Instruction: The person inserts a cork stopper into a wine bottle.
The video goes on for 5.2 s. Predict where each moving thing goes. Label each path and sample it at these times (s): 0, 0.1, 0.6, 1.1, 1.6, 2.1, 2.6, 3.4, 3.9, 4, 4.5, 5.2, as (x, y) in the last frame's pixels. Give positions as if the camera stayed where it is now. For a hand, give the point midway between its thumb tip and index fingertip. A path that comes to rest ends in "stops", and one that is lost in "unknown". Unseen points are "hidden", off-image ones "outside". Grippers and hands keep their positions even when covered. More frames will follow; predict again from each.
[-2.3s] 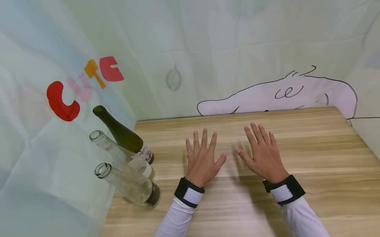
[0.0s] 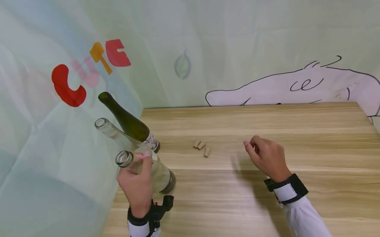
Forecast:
clear glass bottle with dark label: (156, 176) (163, 175) (221, 179) (241, 183) (240, 183) (235, 188) stops
cork stopper: (207, 152) (207, 152) (207, 152) (207, 152) (207, 152) (207, 152) (205, 151) (247, 130) (252, 164) (250, 167) (245, 169) (243, 169)
left hand: (142, 154) (152, 154) (224, 166) (246, 174) (243, 174) (234, 168) (227, 169) (193, 146) (193, 146) (195, 147) (196, 148) (199, 148)
right hand: (240, 145) (240, 144) (243, 145) (243, 146) (228, 141) (203, 147) (199, 148) (238, 126) (250, 165) (248, 169) (240, 174) (237, 175)

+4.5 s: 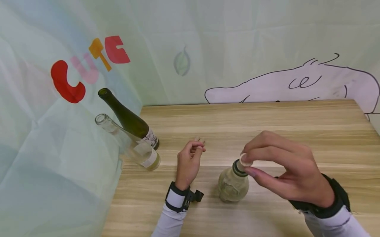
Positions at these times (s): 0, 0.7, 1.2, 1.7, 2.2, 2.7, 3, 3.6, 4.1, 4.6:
clear glass bottle with dark label: (235, 182) (235, 182) (235, 182) (235, 182) (237, 179) (239, 178) (239, 178) (240, 176) (240, 176) (242, 173)
left hand: (196, 145) (198, 145) (205, 146) (222, 162) (245, 173) (241, 174) (239, 176) (238, 178) (238, 177) (239, 174)
right hand: (240, 168) (237, 169) (237, 170) (252, 145) (232, 148) (234, 162) (231, 164) (229, 168) (228, 171) (220, 174)

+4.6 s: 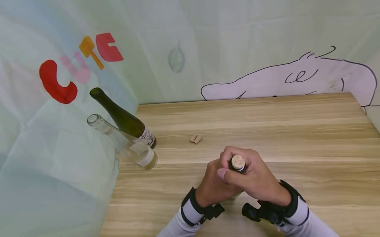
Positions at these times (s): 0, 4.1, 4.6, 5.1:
clear glass bottle with dark label: (237, 171) hidden hidden (364, 138)
left hand: (235, 172) (228, 162) (225, 161) (218, 154)

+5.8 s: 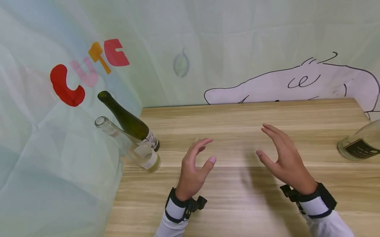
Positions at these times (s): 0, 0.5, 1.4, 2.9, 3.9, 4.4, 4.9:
clear glass bottle with white label: (132, 148) (132, 148) (136, 149) (167, 149) (231, 165) (236, 169) (237, 170)
left hand: (205, 148) (163, 139) (116, 131) (158, 132) (235, 160) (240, 165) (241, 166)
right hand: (252, 140) (248, 141) (244, 142) (248, 142) (246, 143) (245, 143) (236, 141)

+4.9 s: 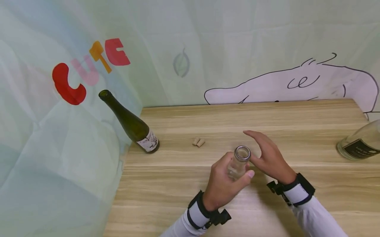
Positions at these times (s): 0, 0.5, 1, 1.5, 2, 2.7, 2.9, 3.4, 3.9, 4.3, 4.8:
cork stopper: (201, 142) (201, 142) (201, 142) (201, 142) (199, 145) (218, 126) (229, 117) (251, 132) (243, 149) (242, 150) (244, 148)
left hand: (241, 165) (214, 154) (176, 143) (174, 145) (176, 147) (184, 146) (186, 146) (192, 146) (195, 148) (196, 149) (206, 153)
right hand: (236, 141) (215, 135) (203, 137) (195, 139) (197, 142) (215, 126) (227, 117) (257, 136) (247, 153) (240, 156) (243, 141)

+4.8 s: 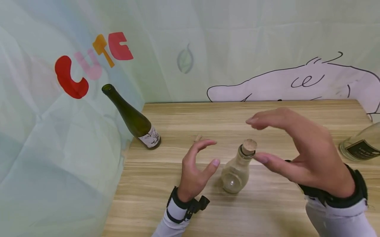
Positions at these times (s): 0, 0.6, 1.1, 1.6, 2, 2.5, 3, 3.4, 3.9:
left hand: (208, 150) (243, 159) (244, 166) (243, 160) (241, 168) (241, 170) (239, 171) (238, 171) (243, 167)
right hand: (248, 140) (251, 122) (239, 128) (234, 145) (239, 151) (235, 154) (234, 154) (234, 155) (223, 160)

